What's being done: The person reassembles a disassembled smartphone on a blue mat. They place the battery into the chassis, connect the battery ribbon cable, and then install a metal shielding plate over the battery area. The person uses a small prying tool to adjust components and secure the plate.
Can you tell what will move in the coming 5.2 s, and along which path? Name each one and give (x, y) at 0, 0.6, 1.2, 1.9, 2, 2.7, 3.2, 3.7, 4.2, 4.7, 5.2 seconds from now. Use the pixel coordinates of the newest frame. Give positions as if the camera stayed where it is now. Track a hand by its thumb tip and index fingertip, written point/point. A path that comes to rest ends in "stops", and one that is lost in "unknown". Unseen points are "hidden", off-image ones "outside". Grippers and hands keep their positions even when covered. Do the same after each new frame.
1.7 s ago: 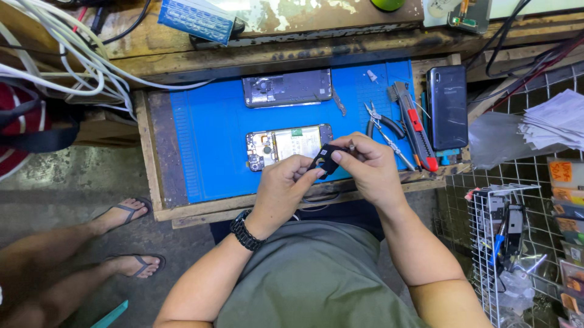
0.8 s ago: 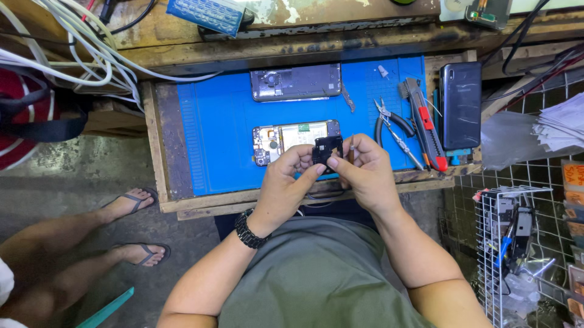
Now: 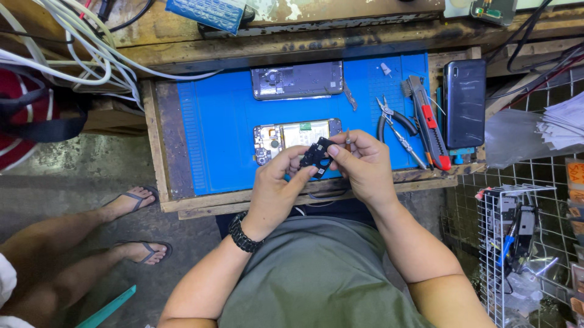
black phone shielding plate: (318, 158) (278, 144) (266, 143) stops
wooden-handled prying blade: (349, 143) (309, 127) (283, 125) (274, 126) (273, 127) (270, 128) (270, 128) (269, 128) (276, 130) hidden hidden
left hand: (313, 169)/(309, 150) (245, 164)/(241, 148) (256, 164)/(249, 149) (259, 163)/(257, 129) (260, 162)/(257, 130) (258, 162)/(254, 125) (256, 161)/(254, 124) (256, 161)/(254, 126) (264, 161)/(256, 126) stops
right hand: (334, 148)/(333, 140) (292, 134)/(288, 128) (274, 131)/(271, 121) (273, 133)/(268, 123) (272, 134)/(268, 124) (271, 154)/(265, 124) (271, 155)/(267, 123) (272, 155)/(266, 126) (275, 147)/(266, 118) (285, 145)/(273, 129) (287, 146)/(273, 128)

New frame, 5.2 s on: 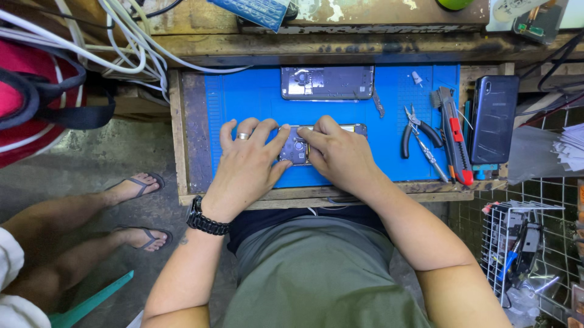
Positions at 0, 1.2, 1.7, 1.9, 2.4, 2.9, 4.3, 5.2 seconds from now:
silver precision screwdriver: (427, 154) (427, 154) (429, 154) (429, 154) (442, 154) (388, 92) (398, 104) (384, 110)
left hand: (288, 166)/(288, 128) (302, 171)/(298, 139) (303, 170)/(299, 136) (305, 165)/(299, 134) (311, 135)/(304, 95) (305, 144)/(298, 105) (331, 208)/(324, 204) (320, 190)/(319, 179)
right hand: (311, 149)/(299, 130) (398, 170)/(401, 153) (396, 173)/(409, 150) (431, 174)/(437, 157) (442, 159)/(447, 151) (385, 93)/(410, 65) (393, 105)/(420, 83) (380, 109)/(407, 87)

